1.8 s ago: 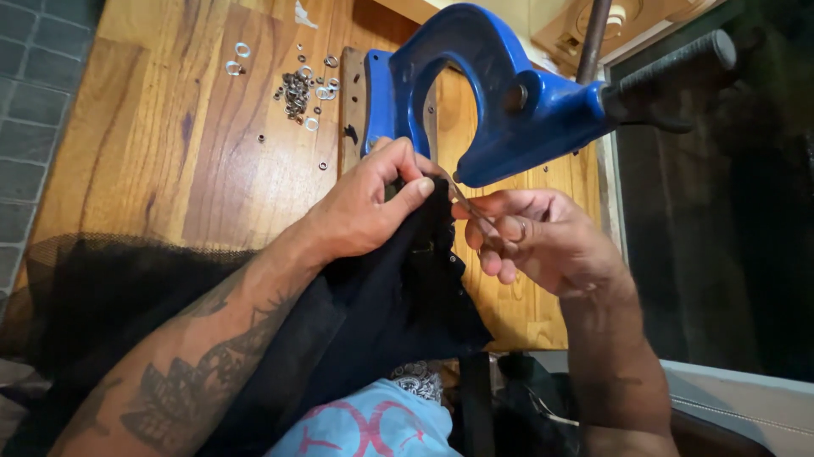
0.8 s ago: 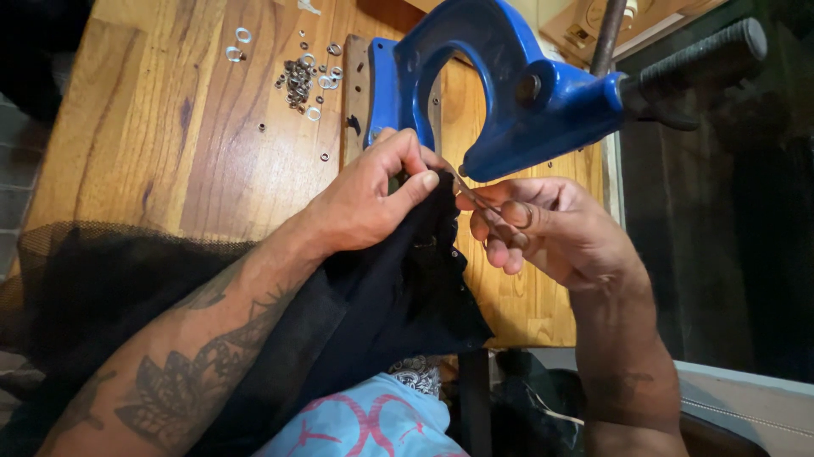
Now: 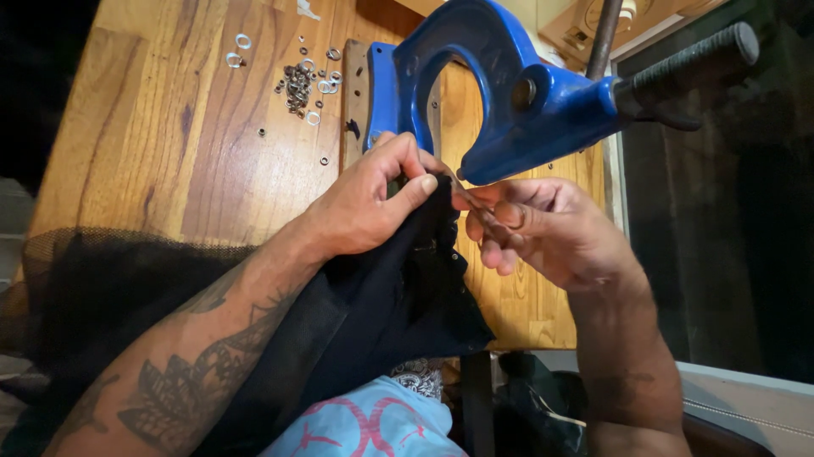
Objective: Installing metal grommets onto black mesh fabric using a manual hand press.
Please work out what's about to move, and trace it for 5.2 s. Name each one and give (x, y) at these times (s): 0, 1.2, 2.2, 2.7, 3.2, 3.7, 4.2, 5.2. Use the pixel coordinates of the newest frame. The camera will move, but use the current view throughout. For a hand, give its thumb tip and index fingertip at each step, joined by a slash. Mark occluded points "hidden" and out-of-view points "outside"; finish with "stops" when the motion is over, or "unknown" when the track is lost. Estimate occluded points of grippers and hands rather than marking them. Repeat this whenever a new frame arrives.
black mesh fabric garment: (366, 315) (367, 316) (364, 318) (363, 320) (369, 318) (375, 320) (383, 331) (401, 336)
small silver scissors: (482, 212) (449, 224) (446, 220) (461, 210) (462, 206) hidden hidden hidden
left hand: (434, 183)/(423, 184) (438, 185)/(424, 186) (434, 184)/(423, 186) (434, 186)/(423, 186) (436, 192)/(424, 192) (442, 190)/(426, 190) (446, 188)/(441, 176) (466, 200)/(465, 197)
right hand: (505, 210)/(473, 194) (450, 249)/(447, 226) (449, 244)/(434, 228) (453, 241)/(453, 222) (468, 231)/(463, 230) (458, 202)/(461, 197) (468, 193)/(466, 195) (481, 194)/(476, 200)

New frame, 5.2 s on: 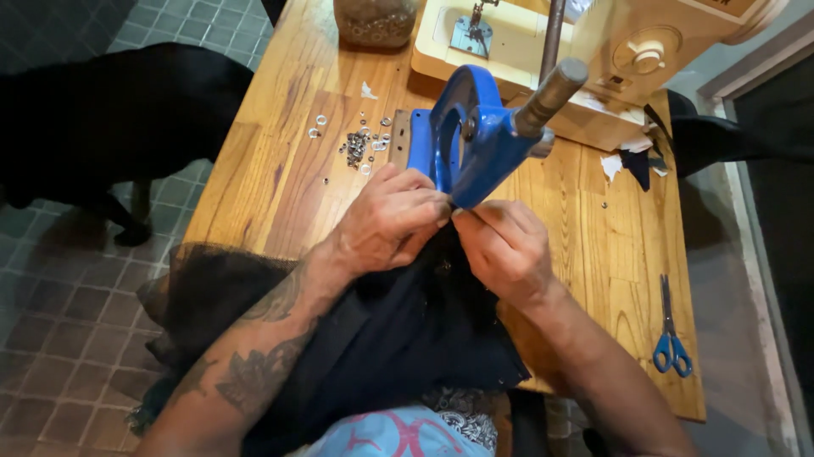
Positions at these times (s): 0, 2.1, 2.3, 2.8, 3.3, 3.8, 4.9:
black mesh fabric garment: (388, 330) (368, 326) (361, 322) (373, 331) (379, 328) (369, 339) (379, 348)
hand press lever with blue grip: (555, 32) hidden (631, 62) (638, 125) (629, 195) (623, 245) (689, 289)
left hand: (446, 218)/(449, 217) (431, 209)/(433, 209) (431, 209)/(432, 208) (439, 212)/(441, 207) (445, 226)/(446, 204) stops

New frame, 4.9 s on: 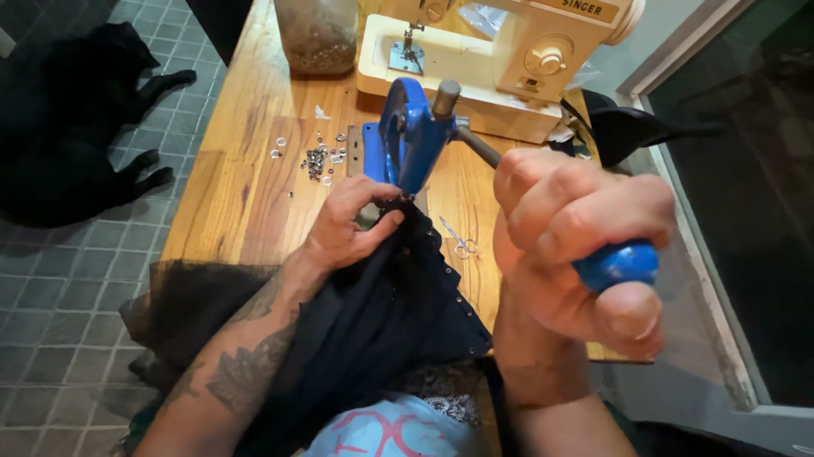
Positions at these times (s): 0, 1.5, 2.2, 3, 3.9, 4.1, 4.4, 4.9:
black mesh fabric garment: (354, 328) (359, 315) (366, 305) (353, 316) (349, 317) (345, 329) (346, 337) (339, 349)
hand press lever with blue grip: (493, 160) (451, 30) (451, 30) (451, 30) (451, 30) (451, 30) (451, 30) hidden
left hand: (399, 213)/(397, 196) (396, 209)/(395, 187) (393, 206)/(393, 185) (377, 192)/(376, 185) (394, 215)/(386, 215) (390, 248)/(387, 240) (341, 294)/(330, 286) (316, 294)/(312, 291)
right hand: (624, 296)/(549, 272) (435, 161)/(430, 156) (459, 206)/(455, 198) (449, 194)/(441, 183) (417, 218)/(422, 205) (425, 235)/(423, 218) (438, 258)/(429, 221) (455, 276)/(454, 264)

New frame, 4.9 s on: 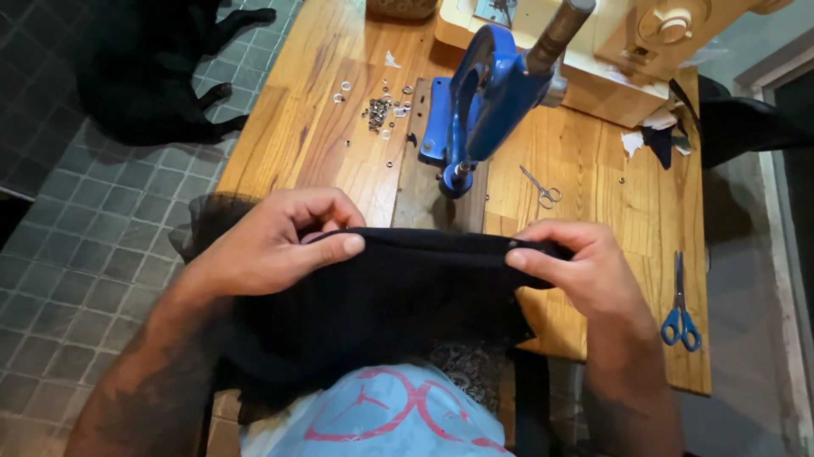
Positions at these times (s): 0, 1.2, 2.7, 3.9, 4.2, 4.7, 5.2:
black mesh fabric garment: (375, 311) (371, 315) (375, 317) (359, 318) (355, 317) (363, 318) (377, 310)
left hand: (361, 250)/(358, 247) (368, 237)/(360, 253) (449, 267)/(441, 272) (435, 261)/(431, 262) (430, 262)/(430, 261) (379, 130)/(378, 130) (363, 111)/(365, 106)
right hand: (510, 259)/(511, 246) (546, 264)/(539, 265) (508, 277)/(499, 282) (460, 280)/(470, 273) (458, 280)/(470, 277) (449, 267)/(460, 268) (447, 267)/(456, 261)

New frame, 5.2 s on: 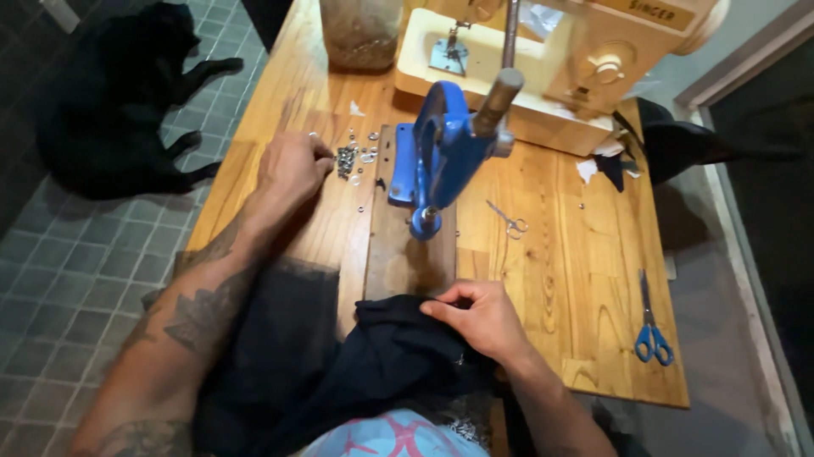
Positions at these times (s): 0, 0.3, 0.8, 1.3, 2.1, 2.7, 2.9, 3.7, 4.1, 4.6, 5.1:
black mesh fabric garment: (356, 362) (356, 363) (354, 364) (355, 368) (354, 365) (349, 372) (353, 372) (362, 359) (368, 350) (377, 331) (375, 332)
small metal grommet: hidden (333, 154) (429, 210) (433, 209) (429, 207) (430, 215) (430, 215) (430, 215) (430, 215) hidden hidden
left hand: (330, 163)/(332, 157) (332, 157)/(332, 151) (422, 212)/(427, 205) (429, 214)/(432, 209) (425, 214)/(432, 200) (421, 331)/(433, 289) (429, 331)/(430, 304) (415, 277)/(413, 271) (425, 250)/(425, 248) (422, 216)/(419, 218) (419, 216)/(415, 219)
right hand: (424, 310)/(431, 304) (423, 310)/(431, 304) (425, 307)/(433, 304) (424, 309)/(431, 304) (424, 310)/(431, 306) (428, 316)/(436, 308) (440, 313)/(452, 309) (445, 286)/(465, 290) (443, 246)/(465, 254) (440, 212)/(457, 219) (437, 214)/(438, 212)

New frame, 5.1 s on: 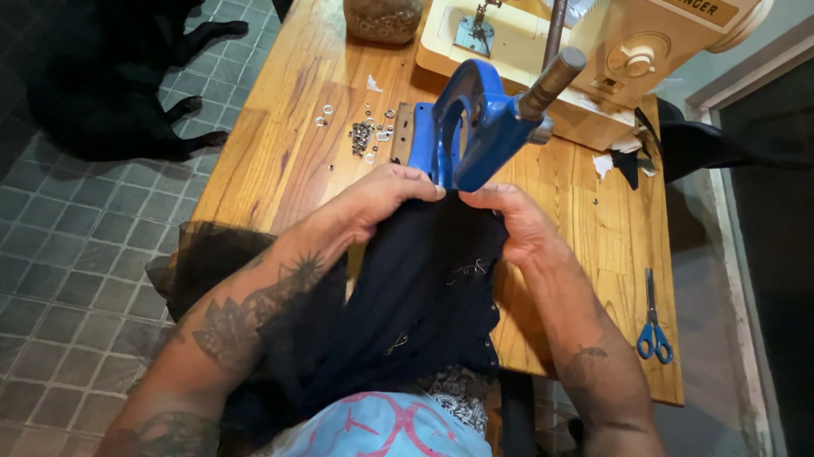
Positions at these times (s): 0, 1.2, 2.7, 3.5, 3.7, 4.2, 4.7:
small silver scissors: hidden hidden (501, 206) (502, 237) (502, 245) (497, 254) (495, 248)
right hand: (459, 197)/(459, 194) (461, 195)/(460, 191) (500, 218)/(505, 216) (502, 259)/(504, 247) (512, 253)/(508, 239) (504, 271)/(503, 271) (490, 276)/(488, 260)

